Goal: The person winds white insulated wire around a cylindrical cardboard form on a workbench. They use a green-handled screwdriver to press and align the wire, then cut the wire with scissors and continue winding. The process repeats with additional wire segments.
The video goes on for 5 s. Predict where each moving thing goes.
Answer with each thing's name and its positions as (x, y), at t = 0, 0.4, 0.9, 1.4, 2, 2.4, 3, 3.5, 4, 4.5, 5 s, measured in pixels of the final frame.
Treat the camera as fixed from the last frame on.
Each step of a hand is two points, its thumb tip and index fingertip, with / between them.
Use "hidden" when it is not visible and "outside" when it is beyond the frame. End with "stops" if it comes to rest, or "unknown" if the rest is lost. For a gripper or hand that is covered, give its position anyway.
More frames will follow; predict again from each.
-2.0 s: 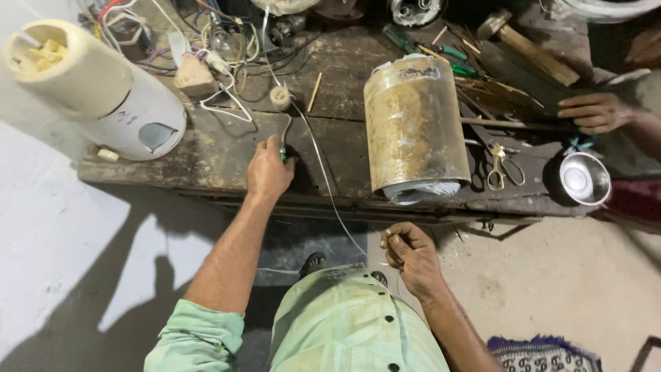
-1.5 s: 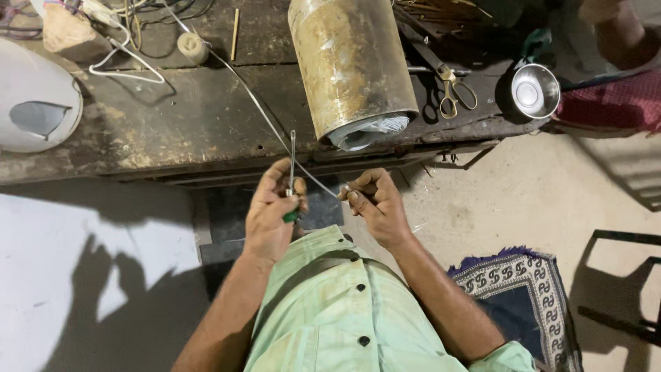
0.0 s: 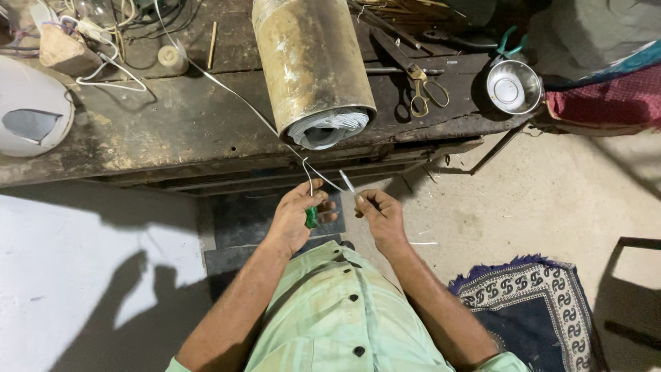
green-handled bent screwdriver: (311, 203) (314, 185) (325, 176) (331, 173) (332, 170) (331, 169) (326, 170) (321, 170) (323, 174) (311, 161) (309, 158)
white insulated wire: (294, 153) (289, 155) (289, 156) (289, 153) (285, 138) (284, 134) (285, 138) (274, 141) (273, 145) (269, 145) (277, 140)
left hand: (317, 193)/(325, 181) (315, 170)/(316, 173) (324, 161)/(327, 169) (329, 167)/(334, 172) (332, 154)/(337, 164) (335, 152)/(340, 156) (328, 154)/(330, 163) (322, 153)/(327, 164) (329, 158)/(337, 155) (316, 158)/(315, 155) (311, 158)/(310, 153)
right hand: (358, 199)/(356, 201) (359, 203)/(357, 204) (362, 197)/(361, 197) (352, 165)/(358, 166) (337, 148)/(348, 148) (328, 138)/(347, 139) (332, 145)/(347, 145) (332, 143)/(344, 142) (331, 141)/(342, 139) (337, 150)/(337, 136) (348, 154)/(348, 139)

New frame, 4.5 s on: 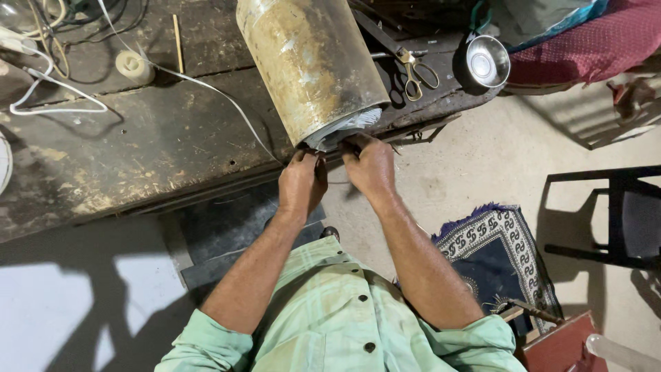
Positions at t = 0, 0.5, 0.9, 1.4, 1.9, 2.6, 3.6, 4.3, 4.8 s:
green-handled bent screwdriver: (316, 165) (307, 160) (313, 202) (305, 213) (154, 148) (166, 119) stops
white insulated wire: (273, 156) (281, 150) (315, 185) (290, 204) (298, 197) (288, 188) (322, 176) (343, 181) (360, 195)
left hand: (321, 162)/(319, 158) (313, 161)/(311, 157) (310, 214)/(311, 211) (311, 224)/(311, 213) (195, 161)/(155, 150) (346, 178)/(343, 175) (351, 200)/(350, 190) (345, 200)/(345, 202) (352, 173)/(345, 170)
right hand: (345, 151)/(342, 138) (354, 153)/(351, 138) (348, 146)/(348, 139) (340, 152)/(341, 150) (347, 152)/(345, 154) (372, 161)/(375, 158) (357, 156)/(350, 149) (364, 148)/(360, 151) (392, 256)/(390, 252)

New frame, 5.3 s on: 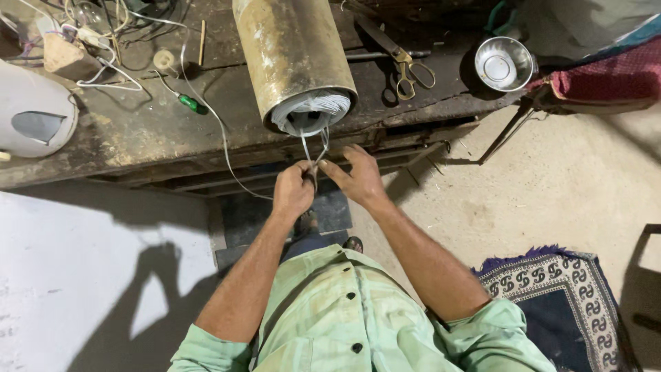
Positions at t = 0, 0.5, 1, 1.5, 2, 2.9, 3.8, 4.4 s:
white insulated wire: (306, 157) (313, 151) (331, 141) (288, 170) (311, 173) (320, 185) (289, 194) (281, 181)
left hand: (312, 167)/(316, 170) (317, 166)/(316, 162) (328, 159)/(325, 158) (337, 155)/(333, 160) (319, 124)/(321, 132) (311, 118)/(313, 127) (333, 159)/(335, 168) (327, 147)/(336, 156)
right hand: (323, 166)/(333, 153) (348, 136)/(336, 145) (360, 145)/(355, 143) (329, 132)/(334, 153) (334, 140)/(340, 164) (324, 137)/(327, 154) (335, 168)/(329, 154) (324, 162)/(319, 152)

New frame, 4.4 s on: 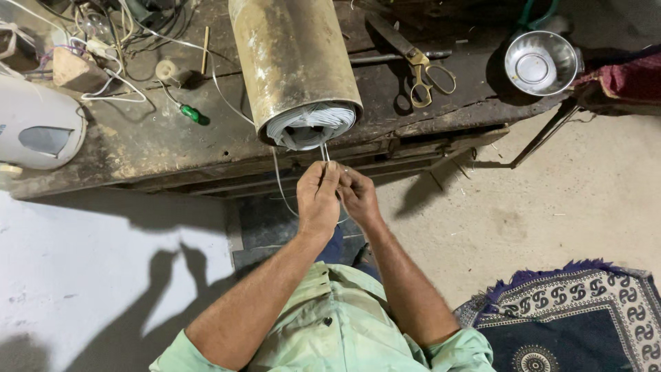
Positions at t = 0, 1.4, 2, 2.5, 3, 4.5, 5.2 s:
white insulated wire: (285, 199) (280, 199) (281, 177) (273, 157) (312, 150) (293, 171) (299, 151)
left hand: (334, 165)/(344, 175) (324, 172)/(330, 176) (327, 183)/(334, 181) (304, 173)/(316, 163) (289, 172)/(303, 161) (316, 211)/(326, 205) (316, 183)/(318, 178)
right hand: (333, 177)/(329, 165) (340, 176)/(339, 181) (342, 185)/(350, 193) (350, 159)/(347, 163) (345, 155)/(344, 161) (337, 186)/(334, 177) (339, 182)/(345, 176)

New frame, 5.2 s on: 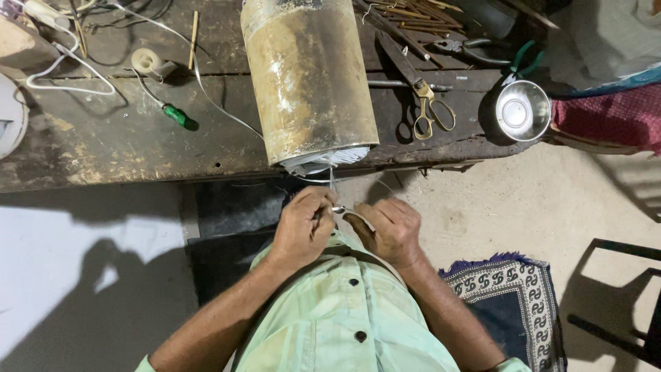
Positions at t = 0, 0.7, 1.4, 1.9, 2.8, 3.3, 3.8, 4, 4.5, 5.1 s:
white insulated wire: (310, 181) (323, 180) (240, 68) (241, 71) (301, 183) (294, 201) (320, 214) (280, 208) (270, 215) (282, 195)
brass-handled scissors: (422, 90) (422, 90) (422, 90) (422, 90) (422, 90) (420, 89) (428, 92) (440, 110) (387, 229) (351, 208)
left hand: (326, 214)/(328, 209) (302, 201)/(309, 205) (299, 215)/(307, 204) (307, 217)/(312, 209) (324, 174)/(331, 175) (327, 174)/(330, 169) (312, 154)/(305, 171) (315, 151)/(307, 168) (326, 187)/(323, 192) (320, 186)/(317, 192)
right hand: (350, 215)/(357, 212) (353, 184)/(357, 196) (336, 178)/(336, 189) (345, 183)/(346, 196) (441, 126)/(445, 118) (416, 116)/(425, 107) (428, 110)/(429, 105) (437, 121)/(436, 127) (400, 252)/(393, 241) (379, 221)/(354, 225)

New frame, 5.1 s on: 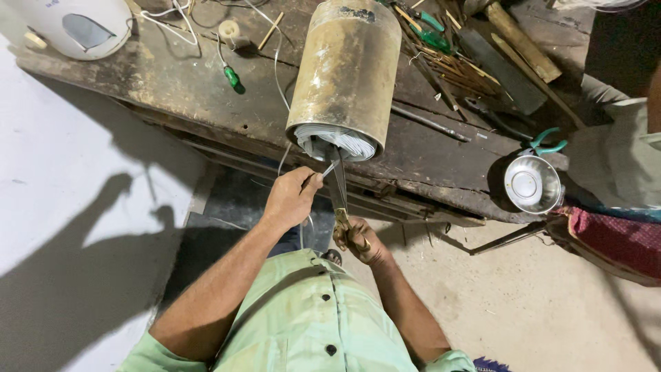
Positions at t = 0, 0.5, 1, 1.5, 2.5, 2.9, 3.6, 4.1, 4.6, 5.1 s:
white insulated wire: (282, 163) (285, 160) (239, 93) (239, 93) (239, 93) (239, 93) (239, 93) (239, 93) (239, 93) (234, 147)
brass-handled scissors: (341, 212) (342, 215) (435, 230) (435, 142) stops
tan cylinder with white windings: (344, 81) (344, 81) (344, 81) (344, 81) (312, 68) (333, 81) (368, 94) (366, 89) (358, 90) (358, 90)
short white wire offcuts: hidden hidden (170, 167) (253, 126) (272, 127) (280, 127) (334, 154) (313, 143) (262, 152) (267, 186)
left hand: (319, 176)/(315, 183) (311, 177)/(312, 188) (182, 166)/(185, 172) (270, 138)/(257, 111) (278, 135)/(263, 80) (300, 151)/(293, 88) (337, 164)/(361, 107) (336, 165)/(348, 100) (295, 162)/(291, 133) (285, 191)/(290, 190)
right hand: (361, 233)/(339, 234) (357, 229)/(343, 238) (423, 242)/(427, 236) (431, 168)/(441, 151) (299, 130)/(314, 83) (328, 152)/(379, 124) (358, 177)/(409, 143) (369, 195)/(399, 155) (365, 213)/(378, 199) (323, 226)/(326, 216)

